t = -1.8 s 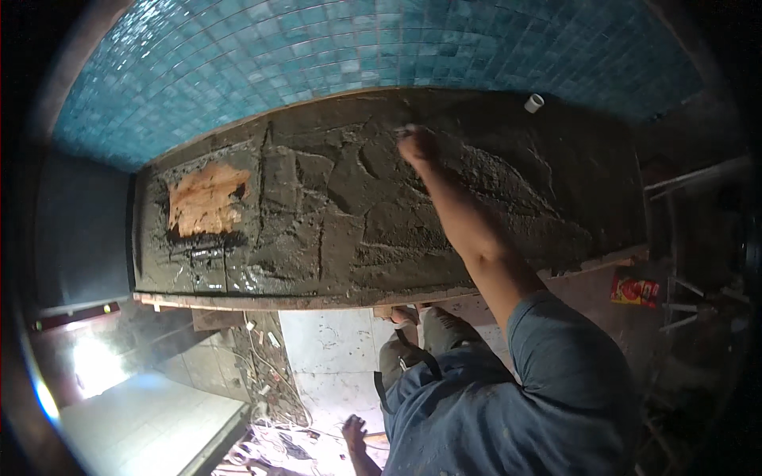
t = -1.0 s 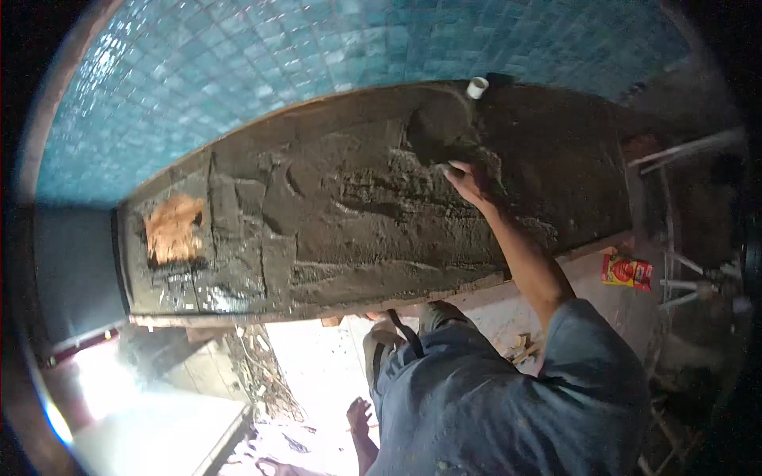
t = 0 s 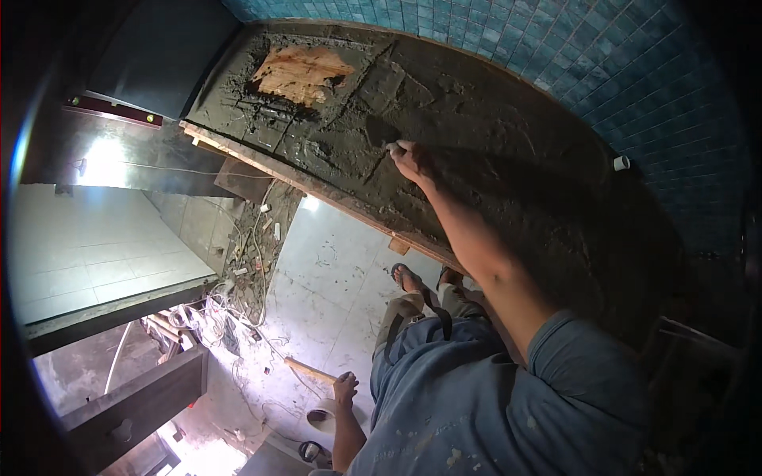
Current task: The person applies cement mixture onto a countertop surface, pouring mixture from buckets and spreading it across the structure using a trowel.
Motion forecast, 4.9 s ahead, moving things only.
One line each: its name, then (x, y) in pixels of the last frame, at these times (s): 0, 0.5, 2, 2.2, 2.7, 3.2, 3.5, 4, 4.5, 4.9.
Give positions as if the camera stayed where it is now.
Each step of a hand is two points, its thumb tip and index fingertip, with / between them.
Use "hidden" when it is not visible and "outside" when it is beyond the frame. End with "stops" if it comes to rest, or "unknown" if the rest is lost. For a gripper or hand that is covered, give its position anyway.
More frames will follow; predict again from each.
pointed metal trowel: (383, 136) (428, 99) (564, 233) (592, 259) (549, 244) (439, 204) (470, 234) (548, 250) (385, 165) (395, 180)
left hand: (353, 374)/(352, 373) (345, 373)/(345, 370) (398, 365)/(394, 360) (397, 350)/(391, 345) (397, 347)/(392, 341) (384, 390)/(381, 386) (391, 400)/(389, 396) (368, 328)/(363, 321) (315, 335)/(315, 333) (281, 299)/(282, 297)
right hand: (397, 153)/(403, 149) (411, 117)/(421, 119) (571, 258)/(575, 251) (586, 285)/(589, 280) (544, 265)/(548, 260) (444, 229)/(450, 225) (469, 270)/(475, 260) (538, 267)/(547, 265) (383, 188)/(396, 184) (391, 212)/(401, 208)

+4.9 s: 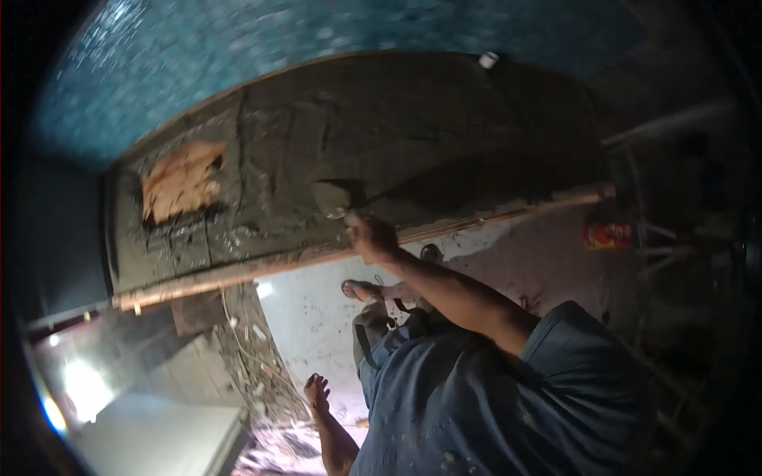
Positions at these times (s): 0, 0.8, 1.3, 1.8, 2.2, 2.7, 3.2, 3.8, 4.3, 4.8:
pointed metal trowel: (336, 201) (552, 208) (541, 352) (585, 287) (581, 290) (615, 217) (613, 268) (617, 218) (623, 254) (617, 234)
left hand: (317, 375)/(315, 373) (372, 307)/(369, 307) (512, 237)/(507, 235) (573, 223)/(570, 223) (533, 237)/(531, 233) (552, 290)/(548, 294) (558, 300)/(558, 302) (661, 249)/(654, 240) (589, 269)/(586, 267) (585, 291)/(584, 291)
right hand: (353, 229)/(358, 220) (539, 243)/(550, 230) (525, 359)/(528, 358) (572, 303)/(579, 298) (576, 299)/(576, 301) (612, 231)/(612, 236) (612, 280)/(613, 282) (620, 233)/(618, 230) (624, 261)/(624, 263) (619, 244)/(618, 246)

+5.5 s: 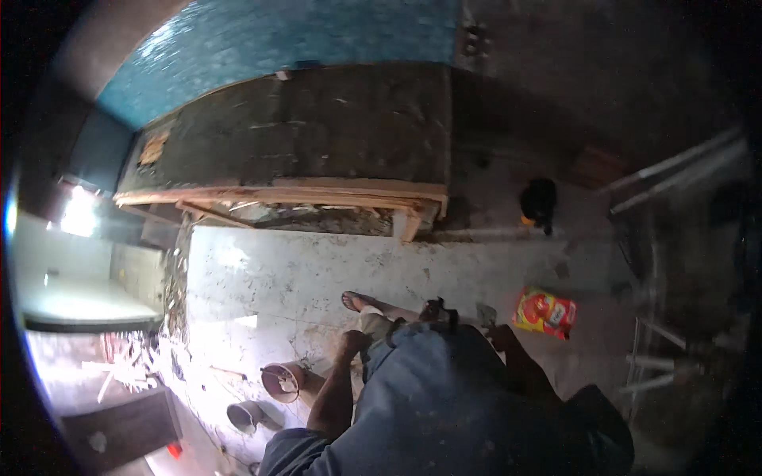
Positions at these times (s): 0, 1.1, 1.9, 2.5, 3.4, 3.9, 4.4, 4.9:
pointed metal trowel: (487, 317) hidden (411, 256) (437, 251) (467, 258) (442, 240) (448, 250) (360, 208)
left hand: (364, 340)/(359, 340) (353, 318)/(352, 324) (322, 324)/(324, 329) (359, 350)/(358, 352) (355, 319)/(348, 318) (355, 322)/(349, 319) (332, 328)/(332, 329) (282, 315)/(286, 316)
right hand: (484, 332)/(484, 335) (467, 309)/(473, 313) (424, 271)/(431, 269) (441, 259)/(449, 261) (471, 269)/(475, 272) (447, 254)/(455, 257) (451, 262)/(457, 264) (369, 213)/(382, 210)

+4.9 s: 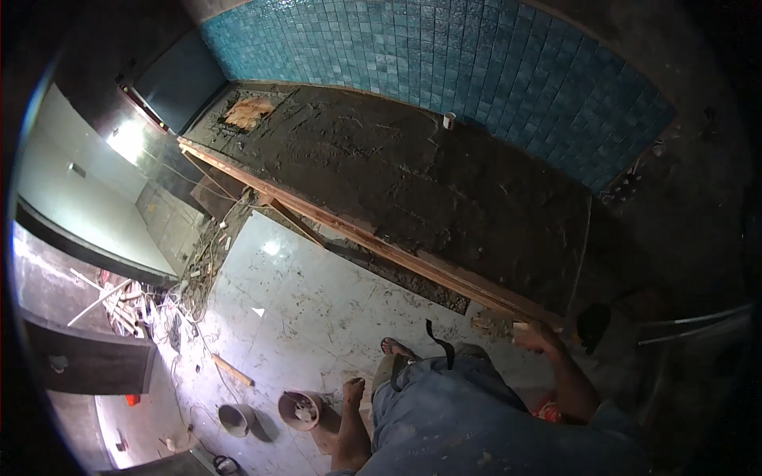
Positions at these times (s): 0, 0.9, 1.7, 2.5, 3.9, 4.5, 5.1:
pointed metal trowel: (505, 326) (419, 128) (384, 109) (292, 99) (284, 90) (365, 100) (437, 149)
left hand: (363, 380)/(364, 380) (302, 344)/(303, 346) (268, 299)/(271, 304) (263, 307)/(267, 312) (218, 232)/(221, 238) (219, 220)/(221, 227) (236, 221)/(237, 226)
right hand: (515, 337)/(521, 333) (413, 133)/(422, 136) (376, 114)/(388, 116) (298, 103)/(305, 107) (281, 97)/(288, 98) (361, 110)/(369, 109) (421, 159)/(433, 158)

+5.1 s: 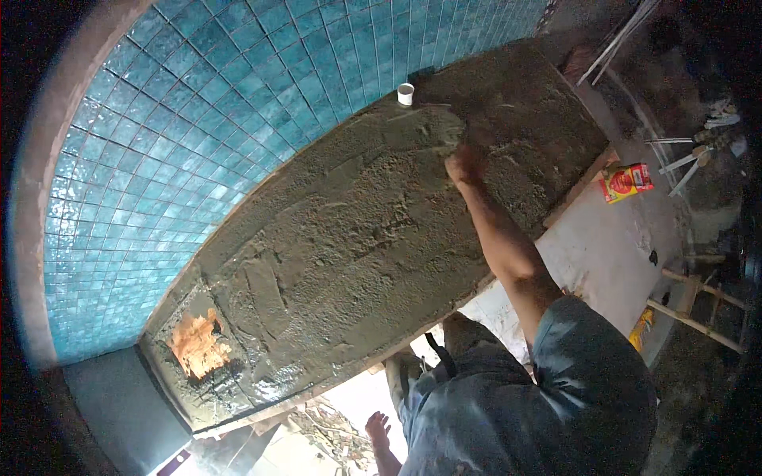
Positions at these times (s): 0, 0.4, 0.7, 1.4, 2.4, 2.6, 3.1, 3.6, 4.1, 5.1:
pointed metal trowel: (450, 133) (474, 137) (438, 179) (292, 319) (312, 346) (312, 367) (293, 356) (247, 261) (246, 267) (478, 166)
left hand: (379, 413)/(379, 410) (390, 419)/(388, 417) (392, 412)/(394, 408) (369, 418)/(371, 415) (374, 431)/(377, 427) (369, 427)/(373, 424) (350, 416)/(354, 413) (369, 441)/(371, 438) (367, 434)/(370, 430) (362, 430)/(361, 425)
right hand: (451, 159)/(455, 145) (481, 164)/(484, 164) (454, 199)/(455, 197) (310, 331)/(314, 318) (324, 359)/(317, 347) (328, 367)/(321, 357) (316, 356)/(317, 346) (254, 289)/(261, 283) (257, 287)/(266, 283) (450, 177)/(458, 180)

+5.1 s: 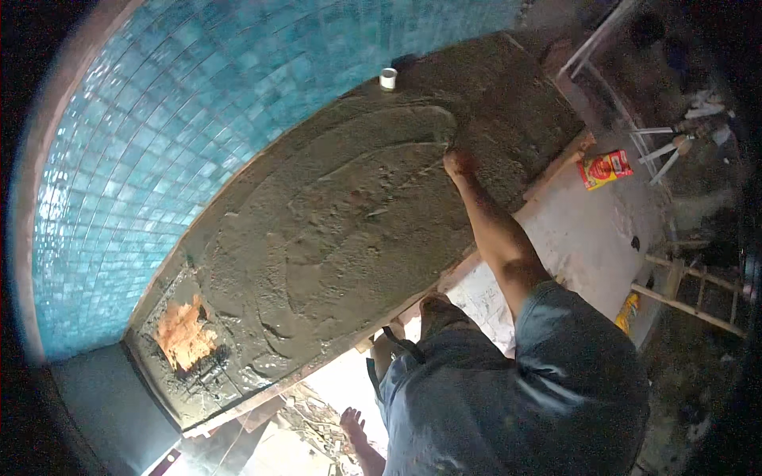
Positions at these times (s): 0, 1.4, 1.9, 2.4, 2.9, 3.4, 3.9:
pointed metal trowel: (457, 138) (377, 240) (524, 150) (538, 175) (603, 269) (607, 246) (617, 240)
left hand: (351, 413)/(350, 409) (401, 410)/(400, 406) (371, 391)/(369, 386) (413, 371)/(415, 369) (517, 237)/(516, 236) (552, 178)/(549, 181) (546, 187)/(541, 189)
right hand: (431, 149)/(438, 153) (407, 254)/(410, 247) (524, 165)/(526, 166) (540, 197)/(534, 202) (598, 289)/(601, 283) (605, 264)/(606, 259) (610, 230)/(609, 231)

